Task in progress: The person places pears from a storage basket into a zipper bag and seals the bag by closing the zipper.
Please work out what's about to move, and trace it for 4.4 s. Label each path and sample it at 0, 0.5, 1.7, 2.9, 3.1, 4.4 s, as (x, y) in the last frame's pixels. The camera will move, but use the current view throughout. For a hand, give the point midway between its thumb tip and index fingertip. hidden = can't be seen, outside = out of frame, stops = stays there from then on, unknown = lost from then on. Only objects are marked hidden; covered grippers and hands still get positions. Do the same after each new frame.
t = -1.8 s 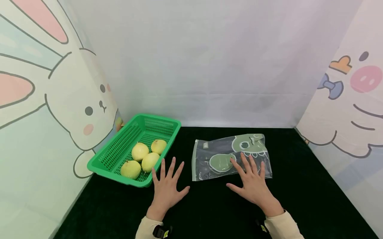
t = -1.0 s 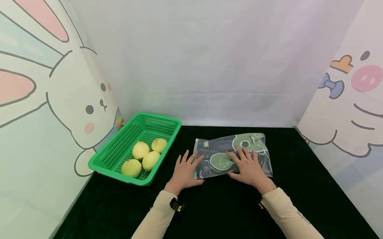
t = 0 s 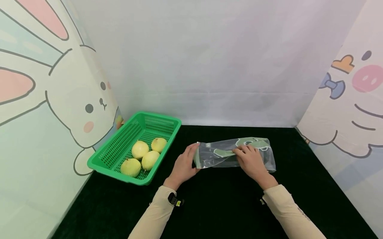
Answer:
clear zipper bag with green print: (233, 153) (232, 149) (223, 152) (225, 146) (226, 144) (222, 150)
left hand: (200, 157) (201, 157) (207, 161) (197, 163) (198, 162) (192, 166)
right hand: (235, 154) (245, 147) (227, 147) (256, 139) (257, 138) (226, 151)

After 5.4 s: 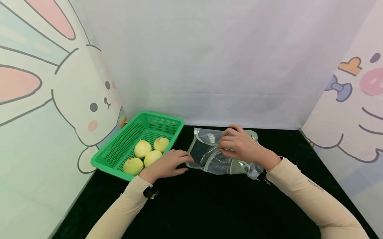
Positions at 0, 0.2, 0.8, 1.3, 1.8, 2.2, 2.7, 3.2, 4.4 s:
yellow pear: (162, 145) (162, 145) (162, 145) (162, 145) (162, 143) (160, 141) (162, 132) (174, 132) (204, 154)
left hand: (190, 168) (183, 159) (163, 140) (164, 143) (163, 143) (160, 141) (163, 132) (174, 134) (206, 157)

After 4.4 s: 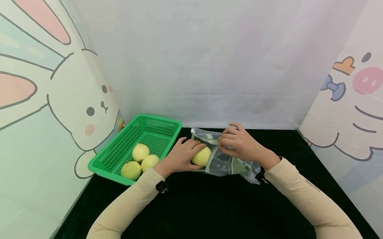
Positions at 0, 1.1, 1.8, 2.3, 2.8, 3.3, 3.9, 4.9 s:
yellow pear: (202, 156) (225, 161) stops
left hand: (204, 159) (200, 159) (199, 158) (187, 152) (161, 146) (152, 154) (152, 164) (152, 164)

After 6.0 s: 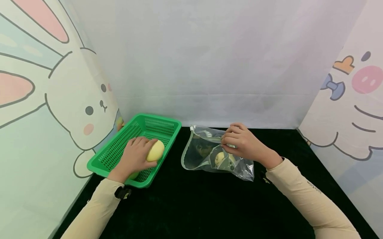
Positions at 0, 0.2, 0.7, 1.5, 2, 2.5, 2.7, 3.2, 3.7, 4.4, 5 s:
yellow pear: (155, 151) (162, 150) (178, 152) (194, 155) (191, 159) (213, 161) stops
left hand: (155, 152) (163, 152) (180, 153) (197, 158) (194, 161) (192, 163) (192, 162) (192, 162) (186, 159) (161, 148) (144, 139)

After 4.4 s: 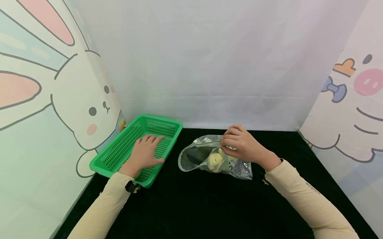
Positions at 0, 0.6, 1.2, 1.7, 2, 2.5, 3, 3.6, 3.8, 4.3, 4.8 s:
yellow pear: (142, 152) (142, 152) (142, 152) (143, 151) (143, 151) (144, 146) (146, 135) (157, 127) (162, 128) (173, 139) (184, 155)
left hand: (162, 149) (146, 140) (145, 141) (144, 148) (145, 148) (146, 143) (147, 133) (160, 127) (165, 128) (176, 142) (188, 159)

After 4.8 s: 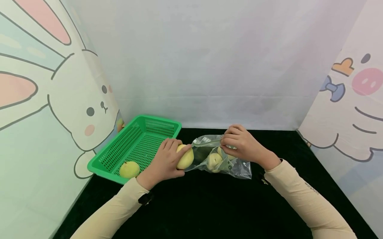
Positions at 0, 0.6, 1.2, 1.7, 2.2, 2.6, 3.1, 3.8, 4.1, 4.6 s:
yellow pear: (184, 157) (194, 160) (196, 162) (215, 158) stops
left hand: (188, 159) (198, 164) (197, 165) (195, 160) (196, 160) (196, 161) (183, 161) (151, 158) (141, 159) (133, 162)

